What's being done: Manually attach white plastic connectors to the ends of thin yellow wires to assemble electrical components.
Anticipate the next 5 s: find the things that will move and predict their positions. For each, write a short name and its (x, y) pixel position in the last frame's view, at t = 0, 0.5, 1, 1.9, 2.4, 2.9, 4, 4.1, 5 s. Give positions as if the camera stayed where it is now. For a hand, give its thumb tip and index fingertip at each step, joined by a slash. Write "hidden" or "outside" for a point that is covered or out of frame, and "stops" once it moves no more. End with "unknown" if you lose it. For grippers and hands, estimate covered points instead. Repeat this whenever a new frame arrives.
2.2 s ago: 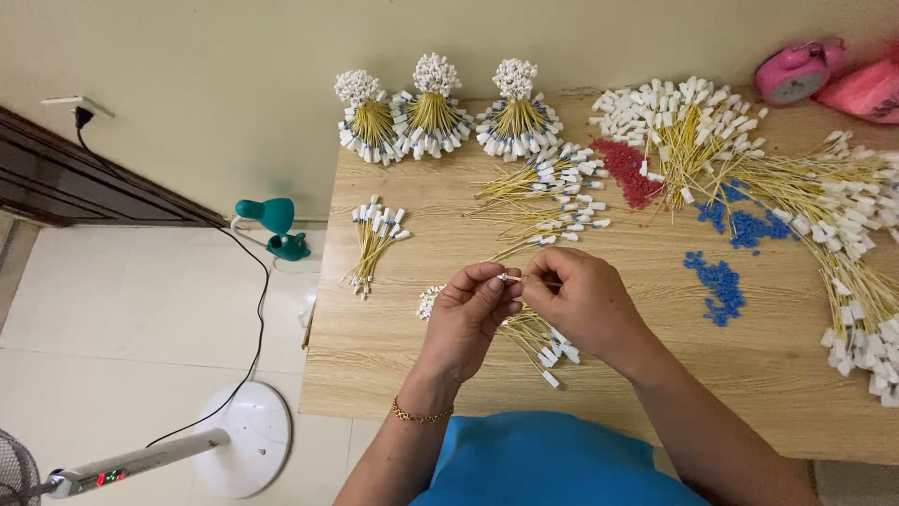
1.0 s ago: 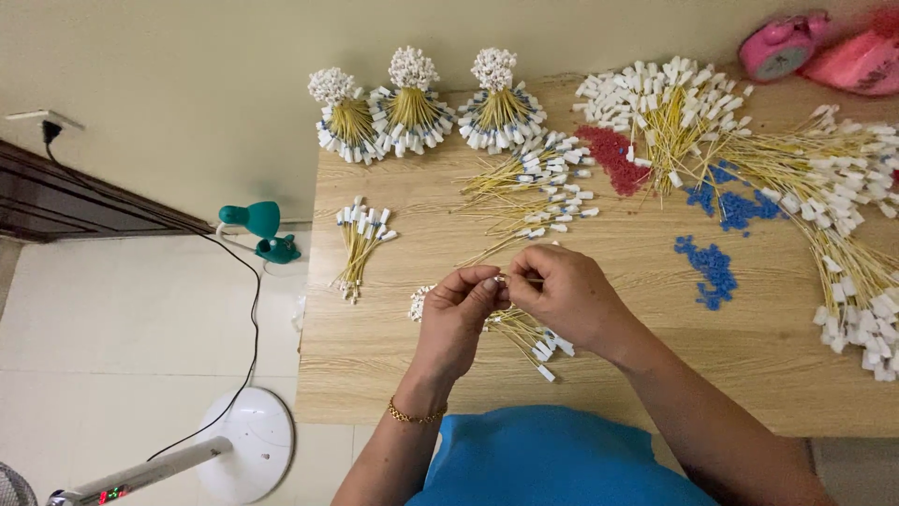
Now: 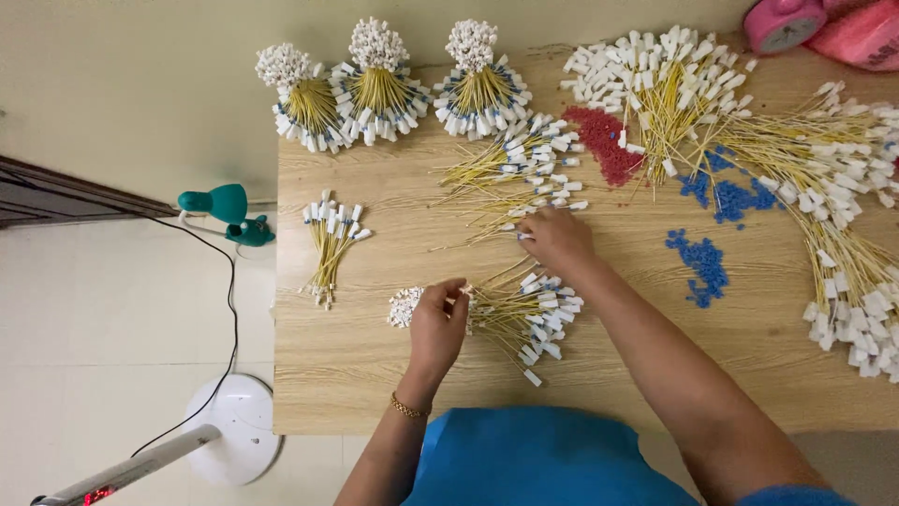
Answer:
thin yellow wire with white end: (489, 238) (524, 292) (496, 310) (488, 303) (490, 307) (506, 298) (493, 302) (486, 308) (481, 323)
left hand: (467, 297)/(464, 284) (516, 299)/(521, 292) (482, 308)/(488, 308) (470, 306)/(475, 300) (475, 310)/(481, 315) (397, 297)/(392, 295) (402, 291)/(404, 282) (416, 293)/(423, 286) (451, 319)/(462, 305)
right hand: (521, 244)/(524, 231) (538, 300)/(539, 280) (514, 313)/(507, 290) (495, 312)/(497, 303) (495, 309)/(499, 309) (509, 302)/(512, 304) (494, 303)/(495, 306) (487, 310)/(490, 311) (484, 331)/(490, 326)

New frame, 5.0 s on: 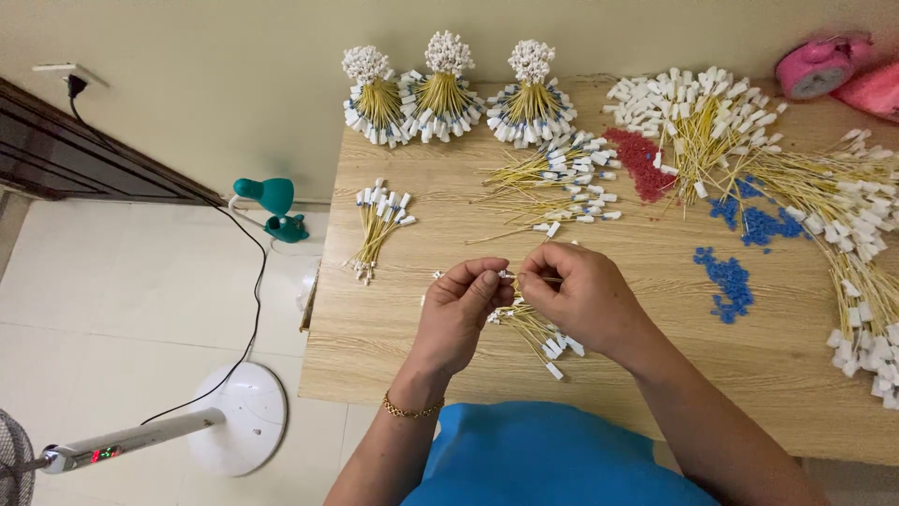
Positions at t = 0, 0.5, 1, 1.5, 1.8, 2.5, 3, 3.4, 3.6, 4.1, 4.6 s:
thin yellow wire with white end: (520, 275) (521, 276) (526, 274) (535, 254) (535, 252) (533, 249) (535, 253) (539, 252) (535, 258) (522, 274) (522, 274)
thin yellow wire with white end: hidden hidden hidden hidden hidden hidden hidden hidden hidden (514, 243) (539, 251)
left hand: (490, 276)/(501, 266) (496, 278)/(507, 269) (501, 278)/(510, 271) (508, 284)/(515, 282) (503, 280)/(509, 276) (503, 274)/(509, 269) (505, 275)/(512, 272) (510, 275)/(517, 269) (506, 286)/(512, 282) (497, 310)/(497, 302) (486, 270)/(481, 251)
right hand: (523, 280)/(527, 280) (526, 278)/(531, 280) (523, 277)/(525, 282) (524, 282)/(526, 289) (521, 281)/(524, 287) (521, 274)/(522, 278) (524, 272)/(526, 278) (525, 275)/(526, 277) (522, 287)/(527, 289) (539, 256)/(534, 251) (546, 253)/(549, 250)

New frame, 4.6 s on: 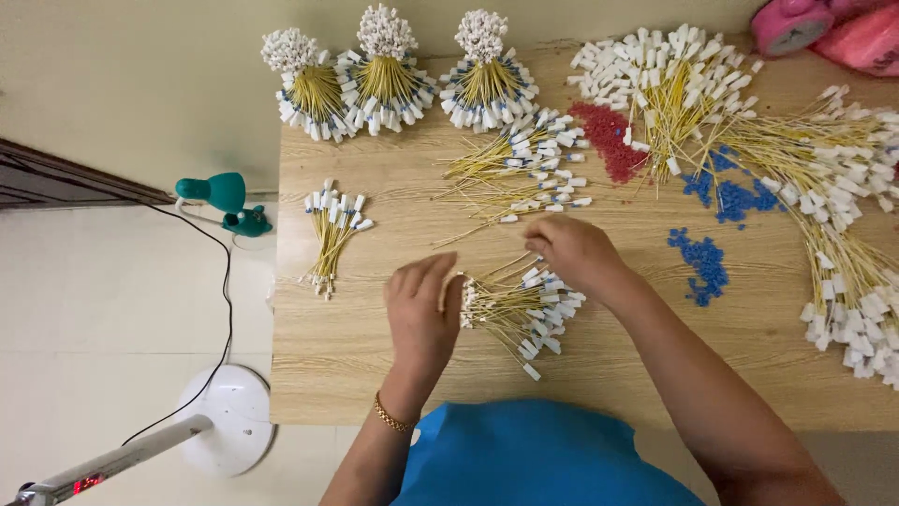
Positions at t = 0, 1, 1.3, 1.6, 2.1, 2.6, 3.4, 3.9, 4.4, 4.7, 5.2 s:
thin yellow wire with white end: (520, 242) (486, 301) (488, 295) (487, 296) (483, 288) (484, 291) (499, 304) (502, 297) (490, 292) (493, 300) (490, 302)
small white plastic connector: hidden hidden hidden hidden hidden hidden hidden (403, 284) (473, 291) (475, 300) (473, 299)
left hand: (461, 277)/(453, 256) (470, 306)/(480, 301) (454, 297)/(467, 291) (464, 302)/(472, 297) (462, 294)/(471, 294) (466, 295)/(472, 293) (403, 282)/(399, 276) (411, 281)/(405, 276) (462, 297)/(466, 287) (461, 306)/(469, 293) (461, 305)/(469, 292)
right hand: (528, 244)/(531, 240) (492, 313)/(499, 302) (498, 305)/(504, 302) (497, 307)/(503, 304) (490, 299)/(491, 296) (490, 297)/(496, 298) (502, 305)/(509, 307) (505, 300)/(510, 306) (495, 299)/(500, 302) (498, 305)/(506, 305) (494, 311)/(502, 311)

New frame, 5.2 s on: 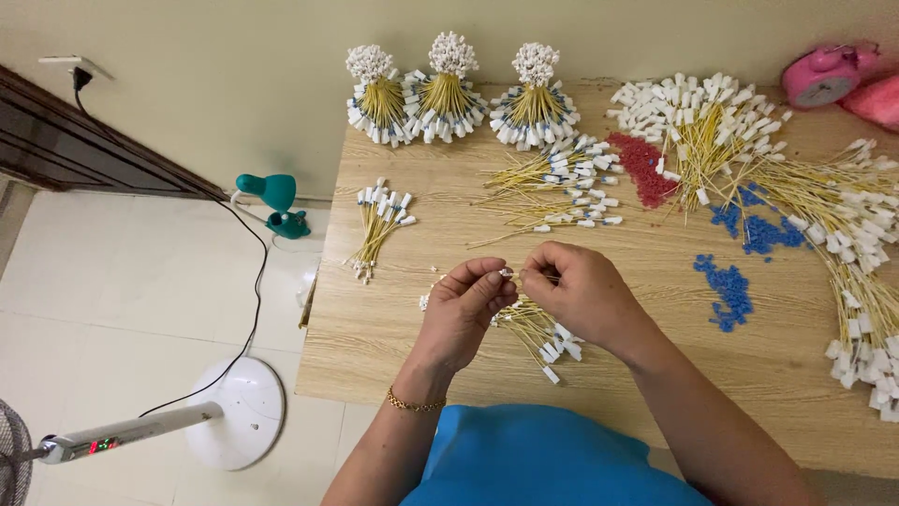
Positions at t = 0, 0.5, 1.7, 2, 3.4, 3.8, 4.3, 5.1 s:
thin yellow wire with white end: (510, 235) (510, 235) (502, 245) (532, 239) (514, 269) (513, 273) (512, 279) (522, 289)
left hand: (492, 276)/(501, 266) (495, 277)/(501, 266) (479, 283)/(480, 277) (475, 282)/(477, 276) (495, 271)/(501, 271) (497, 281)/(503, 280) (495, 282)/(499, 281) (434, 274)/(433, 268)
right hand: (525, 278)/(531, 282) (524, 275)/(533, 278) (532, 245)/(535, 241) (530, 242)/(533, 236) (526, 278)/(529, 274) (524, 279)/(521, 283) (521, 284)/(521, 285) (525, 292)/(529, 298)

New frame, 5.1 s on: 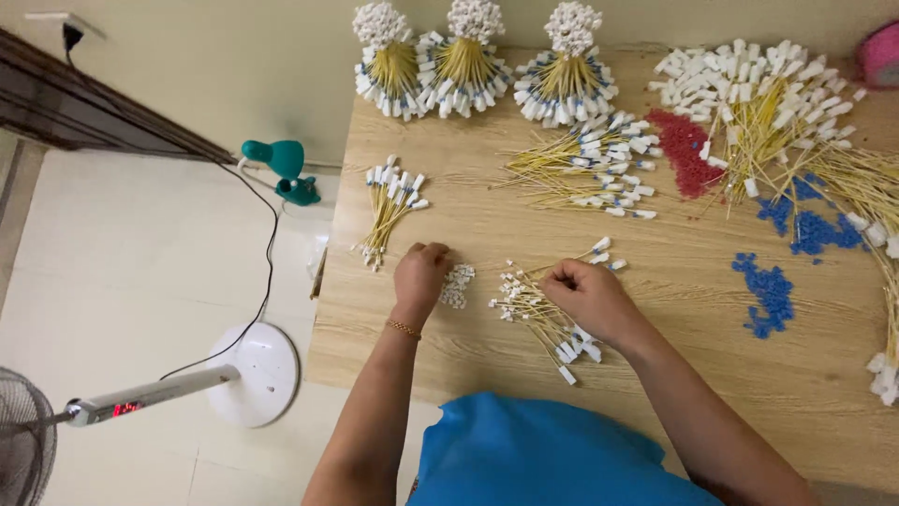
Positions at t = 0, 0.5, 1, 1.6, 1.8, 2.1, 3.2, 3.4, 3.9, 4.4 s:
bunch of yellow wires with white connectors on both ends: (549, 312) (549, 312) (549, 312) (549, 312) (549, 312) (549, 312) (549, 312) (557, 318) (558, 313) (490, 237)
thin yellow wire with white end: (541, 281) (552, 272) (552, 289) (550, 298) (548, 297) (551, 295) (562, 267) hidden hidden hidden
left hand: (445, 258)/(444, 250) (480, 263)/(483, 256) (523, 300)/(529, 284) (523, 305)/(531, 290) (522, 304)/(530, 289) (526, 302)/(533, 290) (523, 327)/(523, 298) (532, 313)/(547, 273) (539, 311)/(539, 301) (452, 263)/(458, 231)
right hand: (545, 286)/(548, 291) (556, 275)/(557, 282) (562, 302)/(565, 305) (559, 314)/(565, 311) (558, 311)/(564, 308) (555, 306)/(559, 307) (565, 292)/(574, 295) (553, 291)/(555, 285) (633, 317)/(635, 309) (638, 279)/(637, 264)

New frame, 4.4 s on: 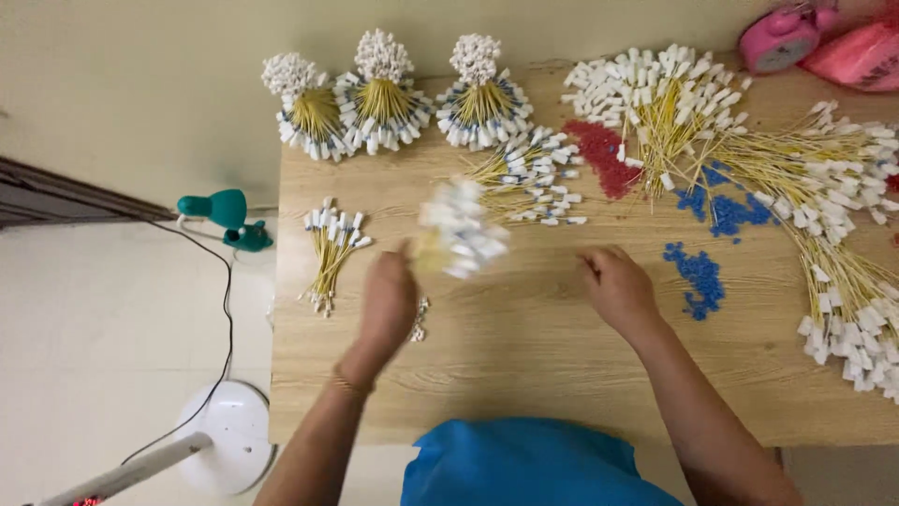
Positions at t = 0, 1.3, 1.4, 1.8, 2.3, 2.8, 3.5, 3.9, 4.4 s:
bunch of yellow wires with white connectors on both ends: (438, 246) (342, 228) stops
pile of yellow wires with white and blue ends: (527, 179) (512, 200) (509, 201) (515, 218) (535, 215) stops
thin yellow wire with white end: hidden hidden hidden hidden hidden (574, 223) (591, 297) (528, 318) (523, 306)
left hand: (402, 276)/(404, 244) (453, 351)/(439, 309) (454, 355)/(443, 313) (437, 299)/(434, 273) (485, 252)/(485, 249) (511, 305)/(511, 295) (526, 314)/(526, 316) (519, 326)/(522, 321) (500, 311)/(511, 306)
right hand: (582, 269)/(580, 255) (492, 186)/(487, 158) (489, 186)/(485, 158) (501, 222)/(501, 190) (608, 249)/(608, 240) (578, 230)/(580, 217) (648, 288)/(642, 287) (533, 332)/(537, 321) (531, 315)/(536, 316)

